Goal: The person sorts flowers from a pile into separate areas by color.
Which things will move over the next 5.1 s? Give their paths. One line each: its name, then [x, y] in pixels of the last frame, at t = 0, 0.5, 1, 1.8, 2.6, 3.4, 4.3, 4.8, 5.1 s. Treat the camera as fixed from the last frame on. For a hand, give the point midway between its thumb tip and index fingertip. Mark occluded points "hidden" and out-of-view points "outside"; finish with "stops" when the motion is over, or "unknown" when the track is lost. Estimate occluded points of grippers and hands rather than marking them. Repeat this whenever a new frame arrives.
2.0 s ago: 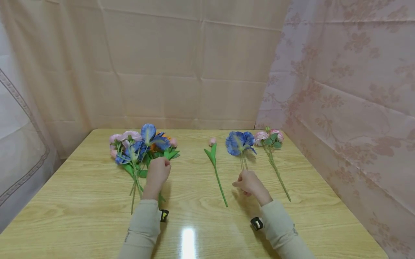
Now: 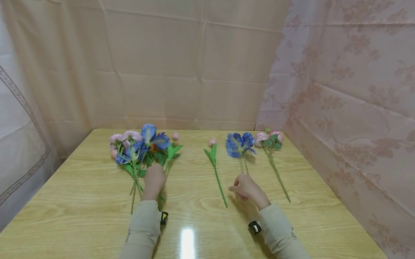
pink tulip: [168, 160] [181, 155] [196, 152] [209, 152] [211, 148] [217, 156] [213, 164] [209, 166] [209, 166]
left hand: [162, 176] [180, 174] [195, 173] [208, 177] [212, 176] [211, 180] [212, 184] stops
right hand: [233, 191] [230, 191] [223, 191] [207, 192] [212, 189] [223, 185] stops

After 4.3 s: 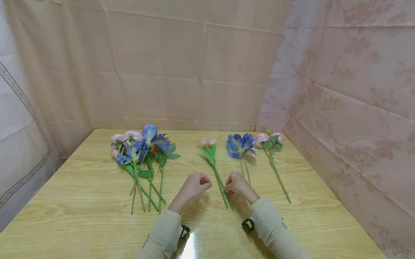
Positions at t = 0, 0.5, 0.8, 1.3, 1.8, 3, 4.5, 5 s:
pink peony stem with bud: [133, 150] [133, 150] [133, 150] [133, 150] [133, 150] [132, 151] [144, 133] [164, 132]
left hand: [212, 184] [212, 185] [210, 183] [184, 170] [154, 168] [136, 182] [154, 165] [173, 167]
right hand: [226, 189] [225, 189] [225, 189] [223, 188] [221, 189] [220, 191] stops

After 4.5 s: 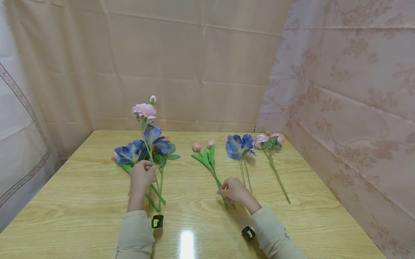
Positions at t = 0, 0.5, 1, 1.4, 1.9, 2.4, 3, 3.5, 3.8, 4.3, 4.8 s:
pink peony stem with bud: [145, 134] [164, 133] [184, 135] [198, 139] [202, 141] [202, 142] [232, 131] [263, 134] [265, 141] [266, 150] [266, 152]
left hand: [154, 166] [173, 168] [191, 175] [202, 179] [206, 180] [207, 181] [211, 181] [211, 182] [211, 183] [210, 186] [211, 187]
right hand: [220, 192] [217, 191] [210, 187] [205, 194] [207, 195] [209, 195] [232, 179] [262, 174] [269, 177] [274, 183] [274, 188]

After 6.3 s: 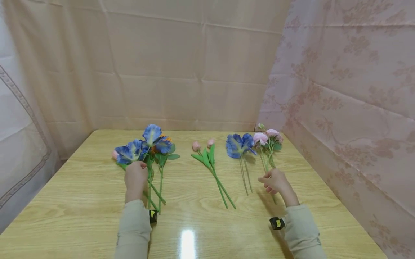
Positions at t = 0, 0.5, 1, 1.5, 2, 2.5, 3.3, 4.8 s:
blue iris: [152, 145] [152, 145] [152, 145] [145, 138] [147, 129] [165, 125] [192, 135] [235, 125]
left hand: [146, 167] [139, 172] [136, 177] [137, 175] [146, 166] [170, 164] [202, 179] [214, 186]
right hand: [262, 180] [261, 182] [259, 183] [258, 185] [256, 185] [247, 182] [216, 189] [237, 173]

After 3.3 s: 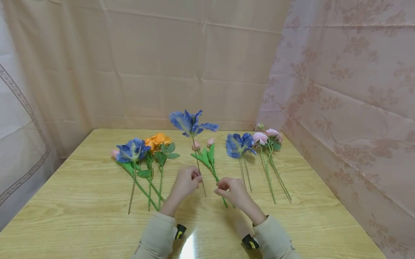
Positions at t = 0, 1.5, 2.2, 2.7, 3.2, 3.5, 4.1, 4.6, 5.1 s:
blue iris: [193, 135] [236, 125] [246, 129] [239, 141] [234, 143] [224, 148] [212, 154] stops
left hand: [202, 178] [214, 185] [215, 188] [215, 189] [215, 190] [215, 191] [214, 192] [214, 192] [210, 189]
right hand: [216, 188] [237, 173] [247, 168] [250, 178] [248, 178] [248, 178] [244, 179] stops

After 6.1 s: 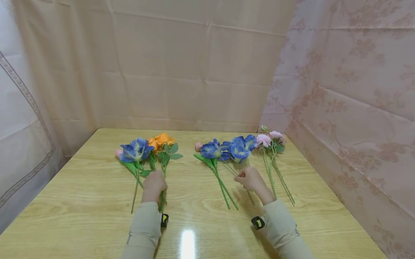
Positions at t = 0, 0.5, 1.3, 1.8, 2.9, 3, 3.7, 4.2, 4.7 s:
orange rose with leaves: [165, 158] [160, 157] [156, 137] [177, 136] [192, 139] [192, 142] [190, 152] [190, 162] [189, 163]
left hand: [163, 182] [159, 182] [159, 176] [181, 176] [197, 181] [197, 182] [194, 182] [194, 185] [194, 187]
right hand: [236, 180] [235, 181] [228, 183] [212, 187] [198, 196] [197, 196] [196, 198] stops

